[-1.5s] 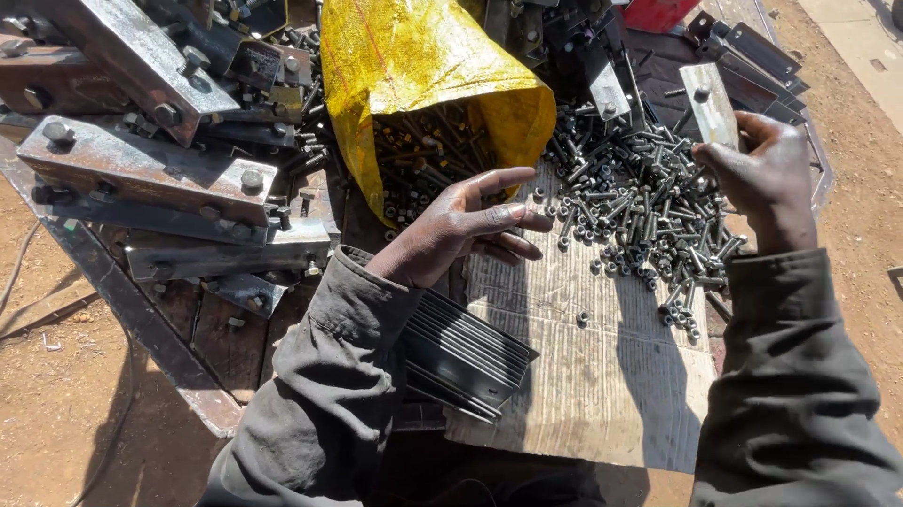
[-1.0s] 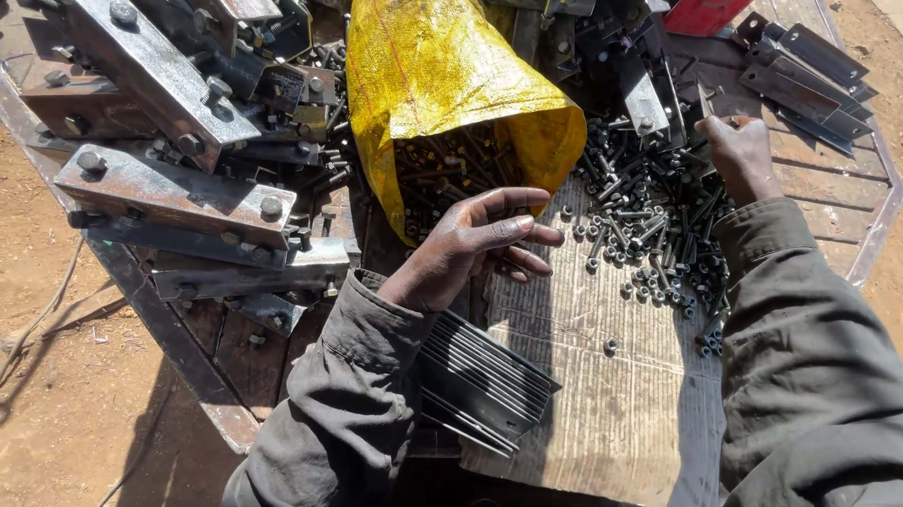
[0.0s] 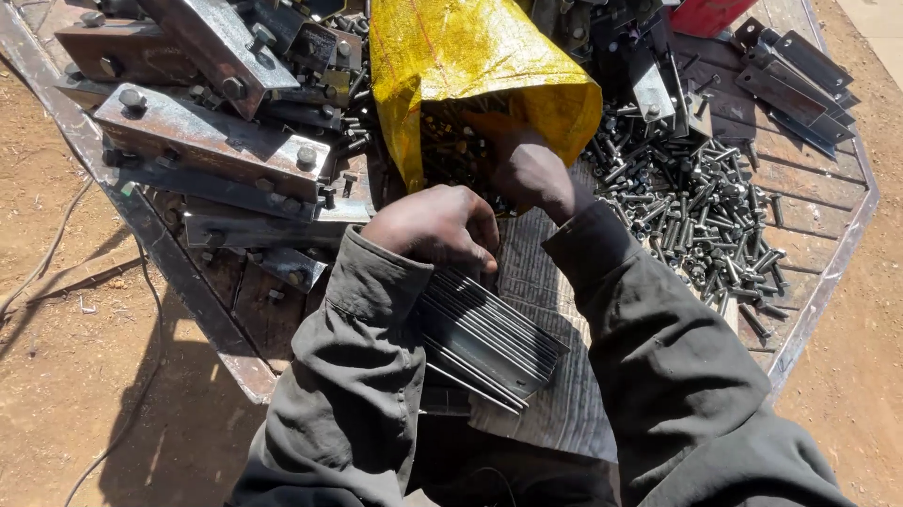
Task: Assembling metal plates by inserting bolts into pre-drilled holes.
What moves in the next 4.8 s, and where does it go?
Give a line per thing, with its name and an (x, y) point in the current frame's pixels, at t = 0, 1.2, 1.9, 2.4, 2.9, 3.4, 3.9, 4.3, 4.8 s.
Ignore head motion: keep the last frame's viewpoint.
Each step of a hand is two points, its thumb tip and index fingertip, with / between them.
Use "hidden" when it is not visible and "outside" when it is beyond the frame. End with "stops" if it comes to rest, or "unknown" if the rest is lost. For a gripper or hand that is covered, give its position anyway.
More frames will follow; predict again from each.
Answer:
steel angle bracket: hidden (540, 204) (536, 207) (541, 210) (543, 213) (522, 211) (531, 197) (531, 209) (533, 213)
hex bolt: hidden (589, 203) (549, 165) (547, 165) (548, 168) (539, 168) (523, 157) stops
hex bolt: hidden (625, 234) (583, 245) (562, 252) (546, 252) (506, 237) hidden hidden hidden
left hand: (497, 263)/(494, 248) (534, 193)/(536, 200) (526, 196)/(532, 200) (530, 199)/(531, 200) (534, 203)/(534, 203) (536, 199)/(532, 193) (532, 158)/(530, 184) (535, 151)/(539, 188) (576, 207)/(543, 203)
right hand: (461, 158)/(451, 123) (601, 223)/(609, 209) (568, 237)/(582, 199) (550, 260)/(551, 256) (545, 252)/(533, 234) (654, 225)/(658, 221) (650, 221)/(643, 205) (635, 208)/(629, 194) (650, 164)/(647, 146)

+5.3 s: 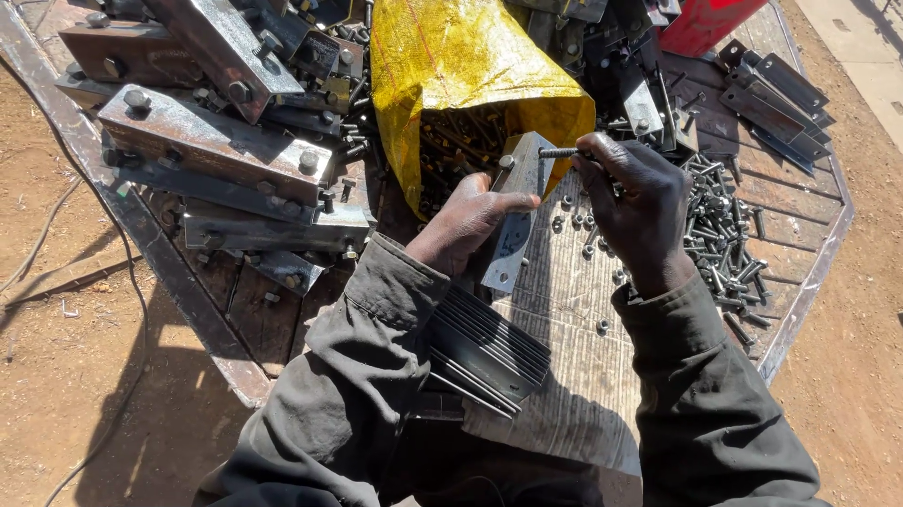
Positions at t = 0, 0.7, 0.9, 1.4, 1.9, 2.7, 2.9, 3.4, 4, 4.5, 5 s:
steel angle bracket: (516, 213) (506, 196) (502, 195) (545, 188) (658, 121) (606, 121) stops
hex bolt: (505, 162) (485, 152) (482, 153) hidden hidden hidden hidden hidden hidden hidden hidden
hex bolt: (562, 152) (518, 136) (513, 133) (543, 167) (658, 99) hidden hidden hidden hidden hidden hidden
hex bolt: hidden hidden hidden hidden hidden hidden hidden hidden (557, 187) (554, 188) (543, 172)
hex bolt: hidden hidden hidden hidden hidden hidden hidden hidden (567, 172) (545, 208) (522, 245)
left hand: (552, 206)/(523, 207) (521, 181)/(492, 191) (519, 178)/(489, 190) (548, 186)/(559, 178) (560, 212)/(573, 197) (435, 104)/(439, 122) (432, 99)/(434, 120) (509, 308)/(508, 292) (518, 196)/(522, 199) (527, 209)/(530, 210) (516, 191)/(514, 195)
right hand: (573, 160)/(577, 143) (537, 247)/(540, 236) (519, 256)/(520, 244) (519, 229)/(558, 169) (650, 158)/(664, 117) (493, 173)/(501, 165) (462, 181)/(472, 164) (490, 140)/(493, 126) (573, 172)/(570, 155) (576, 166)/(559, 142) (534, 222)/(534, 213)

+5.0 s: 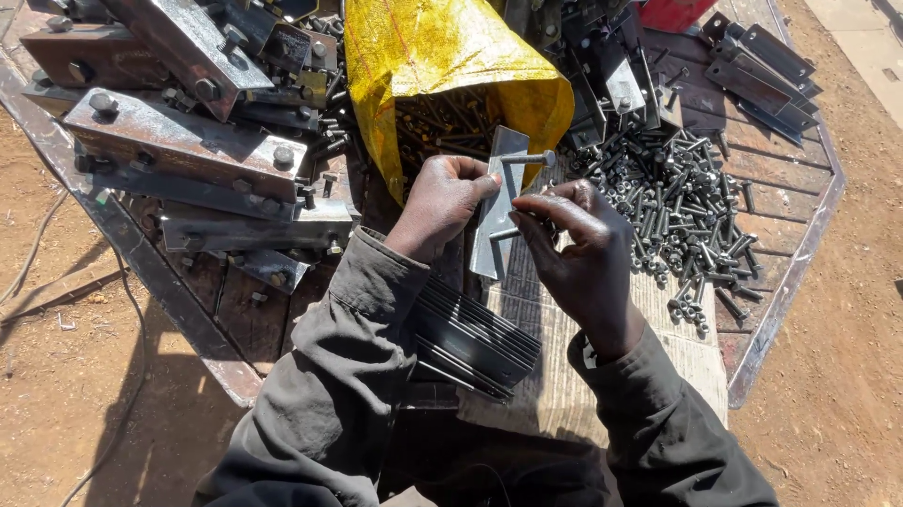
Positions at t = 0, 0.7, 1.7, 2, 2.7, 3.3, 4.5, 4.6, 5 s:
steel angle bracket: (498, 203) (495, 197) (529, 213) (514, 214) (490, 217) (483, 219) (552, 191) (585, 175) (634, 65)
hex bolt: (528, 159) (503, 163) hidden hidden hidden hidden hidden hidden hidden
hex bolt: (506, 234) (483, 233) (521, 257) (500, 261) hidden hidden hidden hidden hidden
hex bolt: hidden hidden hidden hidden (542, 153) (522, 162) (538, 167) (571, 146) (624, 44)
left hand: (501, 180)/(501, 184) (497, 174)/(492, 177) (535, 160)/(526, 182) (515, 149)/(508, 177) (488, 147)/(474, 182) (494, 140)/(489, 178) (508, 154)/(528, 153) (518, 157)/(525, 153) (517, 173)/(537, 170)
right hand: (517, 210)/(516, 201) (583, 218)/(600, 202) (583, 204)/(590, 192) (595, 196)/(596, 161) (536, 160)/(546, 140) (506, 172)/(508, 156) (519, 235)/(550, 162) (562, 233)/(585, 156) (626, 99)/(626, 83)

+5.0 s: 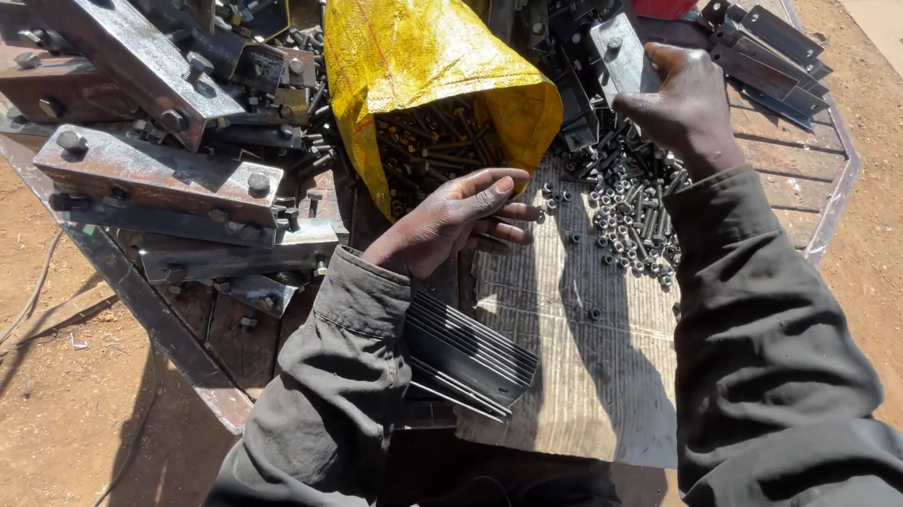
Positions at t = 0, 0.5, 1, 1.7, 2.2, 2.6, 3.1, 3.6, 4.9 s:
steel angle bracket: (625, 68) (588, 67) (595, 75) stops
steel angle bracket: hidden hidden hidden (511, 211) (492, 212) (480, 211) (482, 218) (466, 203) (458, 188)
hex bolt: (614, 45) (567, 49) stops
hex bolt: hidden hidden hidden (561, 151) (535, 179) (515, 176) (496, 180) hidden (457, 148)
hex bolt: hidden hidden hidden hidden (537, 198) (520, 217) (527, 226) (490, 248) (466, 220)
left hand: (507, 186)/(530, 180) (424, 178)/(434, 159) (490, 338)/(491, 326) (485, 200)/(490, 208) (476, 185)/(488, 183) (466, 193)/(475, 191) (511, 180)/(501, 188) (483, 170)/(468, 194) (448, 148)/(447, 183)
right hand: (622, 98)/(621, 81) (583, 93)/(607, 70) (472, 215)/(467, 208) (584, 120)/(601, 100) (546, 157)/(568, 144) (523, 174)/(543, 165) (529, 185)/(544, 149) (491, 262)/(473, 248) (626, 186)/(617, 152)

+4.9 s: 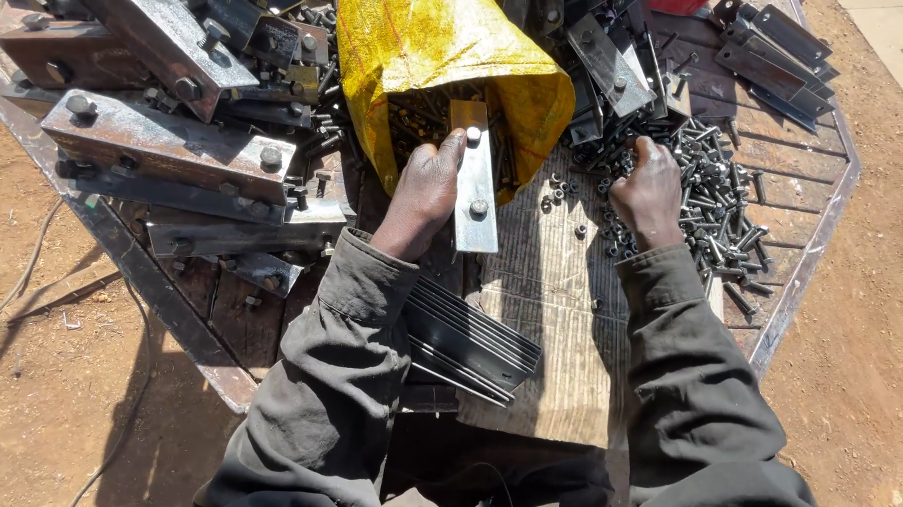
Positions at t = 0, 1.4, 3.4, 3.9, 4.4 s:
steel angle bracket: (473, 176) (516, 241) (700, 62) (703, 93) (706, 128)
hex bolt: (478, 208) (485, 275) hidden hidden hidden
left hand: (466, 134)/(460, 171) (508, 211)/(525, 198) unknown
right hand: (637, 182)/(630, 147) (537, 181)/(514, 161) (679, 83)/(697, 62) (712, 147)/(709, 151) (670, 216)/(673, 203)

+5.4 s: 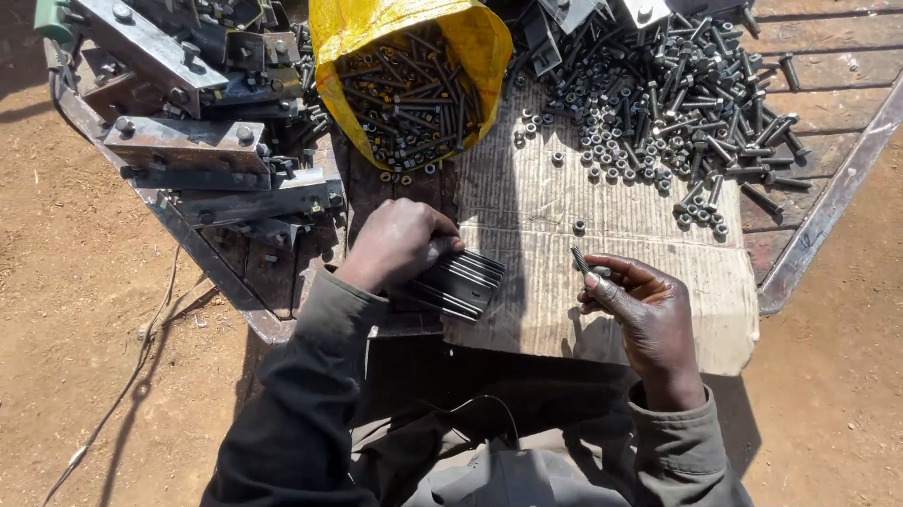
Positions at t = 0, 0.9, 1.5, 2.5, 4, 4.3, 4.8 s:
steel angle bracket: hidden (469, 219) (524, 359) (518, 371) (458, 347) (459, 354) (458, 365)
hex bolt: (581, 263) (584, 286) (553, 332) (585, 340) (451, 280) (453, 285) (459, 291)
hex bolt: (600, 272) (612, 282) (589, 321) (624, 321) (498, 426) stops
left hand: (454, 236)/(455, 236) (472, 190)/(475, 194) (519, 302)/(525, 311) (497, 314)/(508, 315) (416, 312)/(427, 304) (421, 311)/(433, 311) (427, 320)/(443, 318)
right hand: (588, 273)/(593, 253) (598, 294)/(606, 273) (569, 342)/(580, 314) (600, 322)/(613, 310) (493, 430)/(507, 419) (506, 437)/(488, 400) (481, 189)/(493, 187)

